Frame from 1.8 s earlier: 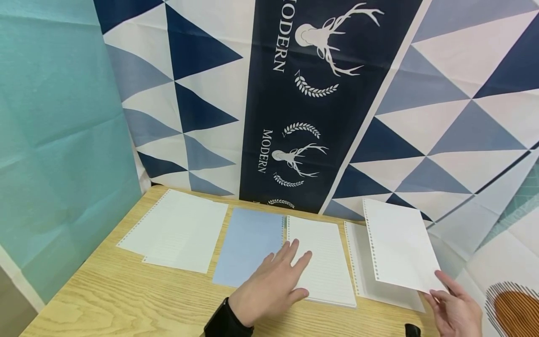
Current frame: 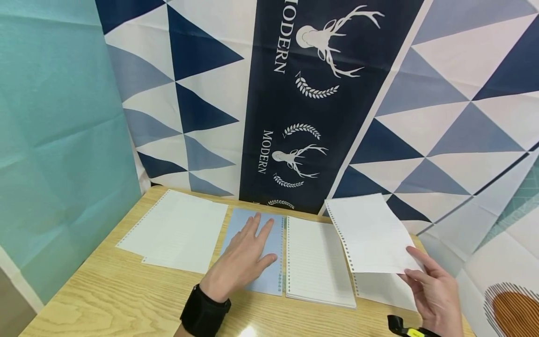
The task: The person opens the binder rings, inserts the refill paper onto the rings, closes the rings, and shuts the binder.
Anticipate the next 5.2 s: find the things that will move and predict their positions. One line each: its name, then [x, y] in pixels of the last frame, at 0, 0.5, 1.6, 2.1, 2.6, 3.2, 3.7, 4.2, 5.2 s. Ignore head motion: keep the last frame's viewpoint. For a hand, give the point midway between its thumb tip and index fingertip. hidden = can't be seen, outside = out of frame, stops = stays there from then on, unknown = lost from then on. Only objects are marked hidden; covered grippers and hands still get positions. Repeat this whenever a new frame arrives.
white hole-punched refill paper: [371, 233] [361, 260] [351, 262] [348, 253] [339, 245] [333, 245] [328, 245] [324, 247] [322, 247]
right hand: [414, 256] [398, 264] [390, 284] [382, 277] [376, 267] [371, 259] [364, 262] [359, 260] [356, 259]

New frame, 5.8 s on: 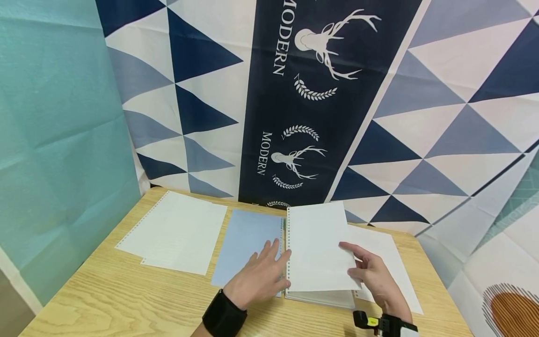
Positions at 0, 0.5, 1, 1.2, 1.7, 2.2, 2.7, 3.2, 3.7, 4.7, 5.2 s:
left hand: [299, 267] [301, 282] [296, 288] [295, 289] [294, 291] [296, 291] [293, 288] [294, 293] [295, 289] stops

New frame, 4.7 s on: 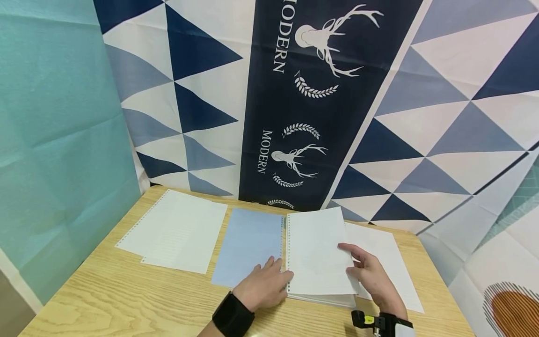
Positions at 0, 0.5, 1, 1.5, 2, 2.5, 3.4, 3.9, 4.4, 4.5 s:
left hand: [297, 288] [297, 289] [299, 285] [298, 285] [299, 286] [298, 285] [299, 286] [299, 284] [306, 258] [309, 254]

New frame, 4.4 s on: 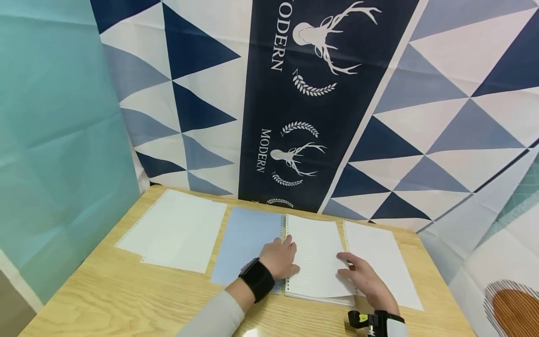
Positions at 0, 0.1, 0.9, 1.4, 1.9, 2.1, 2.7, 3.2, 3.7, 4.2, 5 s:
left hand: [305, 257] [308, 252] [311, 239] [312, 240] [312, 241] [311, 241] [309, 239] [308, 239] [308, 238] [308, 236] [302, 255]

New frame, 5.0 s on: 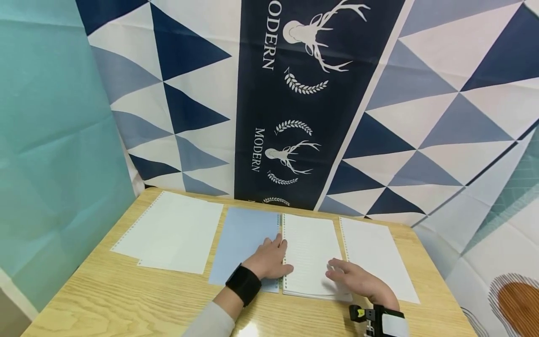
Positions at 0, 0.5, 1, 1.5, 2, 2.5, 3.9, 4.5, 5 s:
left hand: [298, 253] [297, 279] [295, 287] [295, 287] [297, 282] [295, 283] [293, 272] [294, 246] [303, 252]
right hand: [335, 267] [334, 269] [332, 271] [327, 272] [295, 289] [298, 290] [305, 257] [308, 243] [322, 237]

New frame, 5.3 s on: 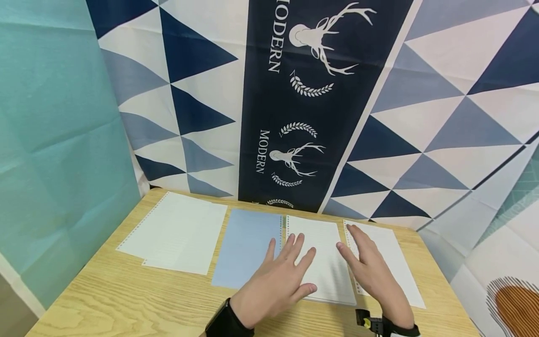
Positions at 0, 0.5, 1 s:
left hand: [324, 267] [338, 290] [347, 318]
right hand: [351, 233] [384, 240] [408, 260]

